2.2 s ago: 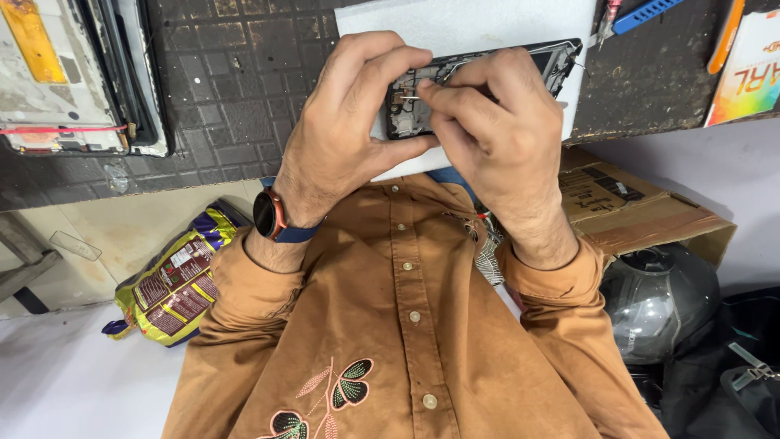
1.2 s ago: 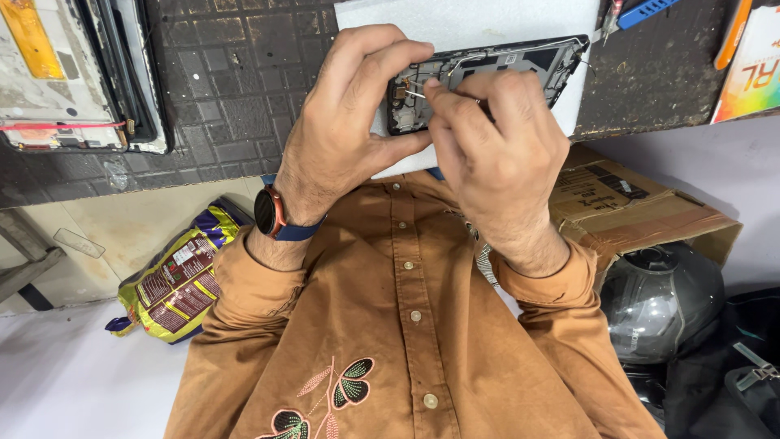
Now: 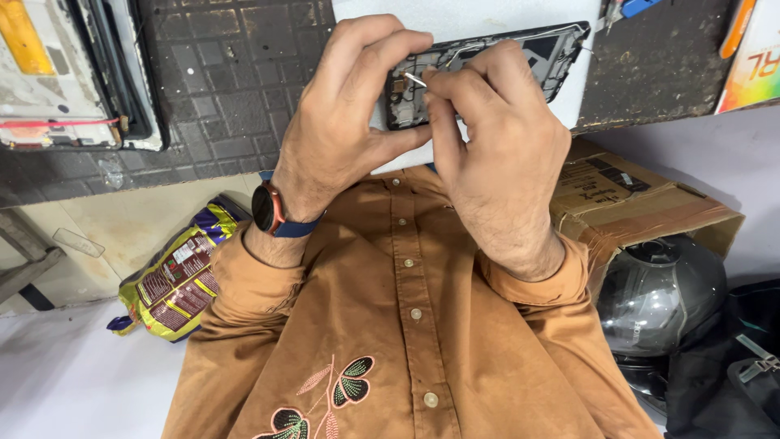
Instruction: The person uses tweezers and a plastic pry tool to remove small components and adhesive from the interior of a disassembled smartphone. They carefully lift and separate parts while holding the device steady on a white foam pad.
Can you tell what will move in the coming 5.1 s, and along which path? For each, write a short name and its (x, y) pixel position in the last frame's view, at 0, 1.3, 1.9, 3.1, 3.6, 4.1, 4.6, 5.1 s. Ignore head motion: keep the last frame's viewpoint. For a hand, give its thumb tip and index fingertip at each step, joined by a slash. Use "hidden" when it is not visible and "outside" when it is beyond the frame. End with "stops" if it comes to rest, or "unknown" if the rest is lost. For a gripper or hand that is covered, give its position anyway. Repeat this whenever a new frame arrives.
disassembled smartphone frame: (485, 71) (474, 75) stops
metal tweezers: (422, 83) (744, 0) hidden (720, 45) stops
blue utility knife: (643, 4) (643, 4) (643, 4) hidden hidden hidden hidden (754, 44)
left hand: (427, 129)/(415, 49) (432, 125)/(410, 45) (428, 132)/(406, 46) stops
right hand: (429, 95)/(431, 87) outside outside unknown

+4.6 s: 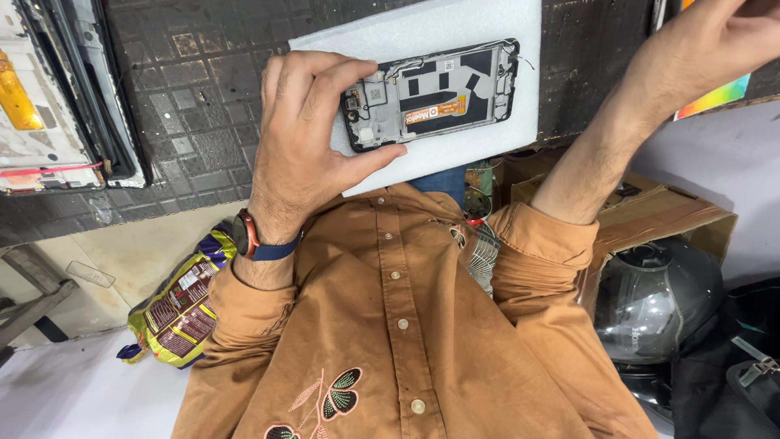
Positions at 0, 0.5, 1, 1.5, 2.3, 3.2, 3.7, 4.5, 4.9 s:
disassembled smartphone frame: (430, 95) (434, 95) (438, 90) (443, 85) (440, 90) (441, 86) (443, 87) (446, 90) (431, 87)
blue utility knife: hidden (684, 53) (500, 135) (506, 100) (509, 78) (476, 138) (450, 163) (494, 77) (536, 66)
left hand: (399, 150)/(361, 75) (402, 148)/(365, 74) (400, 146)/(367, 66) (401, 142)/(359, 57) (402, 144)/(360, 57) (404, 147)/(360, 60) (402, 141)/(363, 64) (404, 139)/(361, 76) (386, 127)/(275, 31)
right hand: outside/(715, 22) (656, 63)/(675, 36) (467, 131)/(485, 124) (472, 99)/(489, 89) (472, 71)/(494, 56) (444, 121)/(483, 119) (410, 139)/(454, 142) (472, 72)/(481, 62) (531, 64)/(532, 43)

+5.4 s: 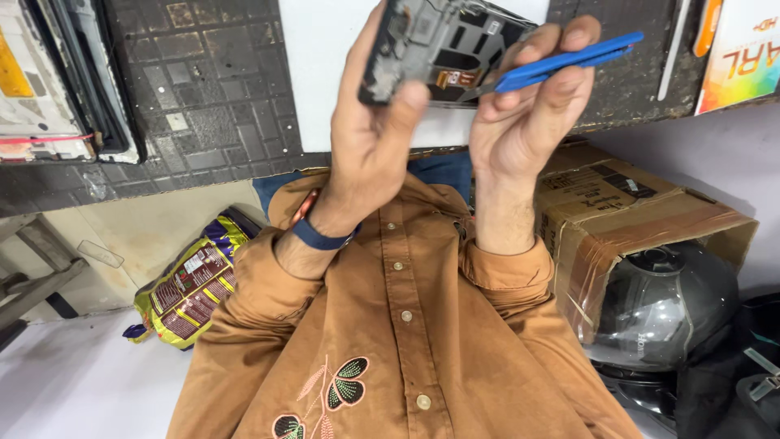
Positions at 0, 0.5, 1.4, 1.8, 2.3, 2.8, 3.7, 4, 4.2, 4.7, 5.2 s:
disassembled smartphone frame: (447, 51) (366, 35) (381, 38) (385, 44) (394, 38) (390, 34) (389, 39) (393, 32) (402, 32) (415, 25) (397, 55)
blue utility knife: (568, 62) (630, 98) (580, 93) (585, 94) (561, 43) (516, 79) (565, 73) (523, 73) (520, 55) (517, 33) (495, 67)
left hand: (424, 90)/(387, 15) outside outside/(353, 10) outside/(343, 34) (385, 6)/outside outside outside (389, 1)/outside (404, 9)/(392, 1) (416, 4)/outside (399, 22)/(351, 35)
right hand: (580, 78)/(560, 50) (604, 128)/(623, 97) (569, 106)/(574, 71) (592, 113)/(584, 68) (546, 53)/(544, 35) (486, 65)/(508, 42) (548, 67)/(543, 44) (481, 25)/(506, 21) (492, 0)/outside outside (467, 16)/outside

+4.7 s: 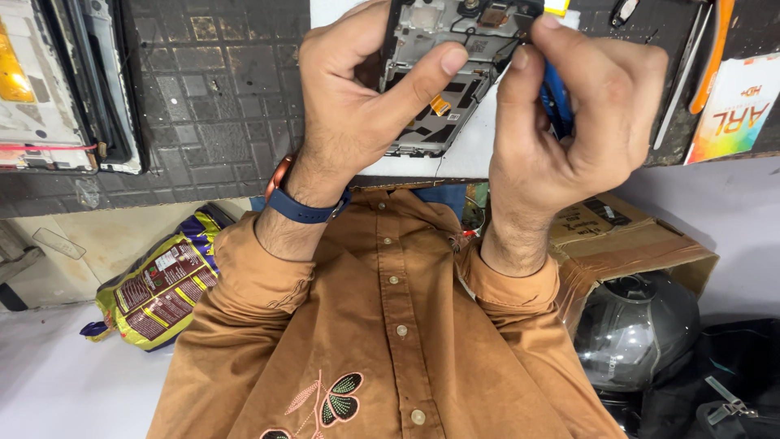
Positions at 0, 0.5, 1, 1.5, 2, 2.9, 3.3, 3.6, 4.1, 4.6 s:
disassembled smartphone frame: (453, 73) (433, 100) (430, 103) (430, 104) (430, 105) (428, 111) stops
blue utility knife: (555, 98) (528, 124) (515, 129) (513, 130) (513, 130) (522, 121) (526, 117) (534, 108) hidden hidden
left hand: (457, 56)/(445, 37) (438, 69)/(390, 77) (437, 76)/(385, 83) (437, 79)/(385, 86) (438, 82)/(386, 88) (437, 81)/(397, 80) (436, 87)/(397, 84) (434, 88)/(394, 86) (430, 86)/(398, 67) (430, 85)/(413, 56)
right hand: (528, 41)/(549, 29) (504, 72)/(526, 64) (482, 74)/(495, 74) (477, 73)/(491, 77) (477, 75)/(491, 79) (487, 100)/(491, 81) (495, 86)/(503, 81) (499, 74)/(503, 66) (505, 89)/(499, 75) (504, 84)/(493, 68)

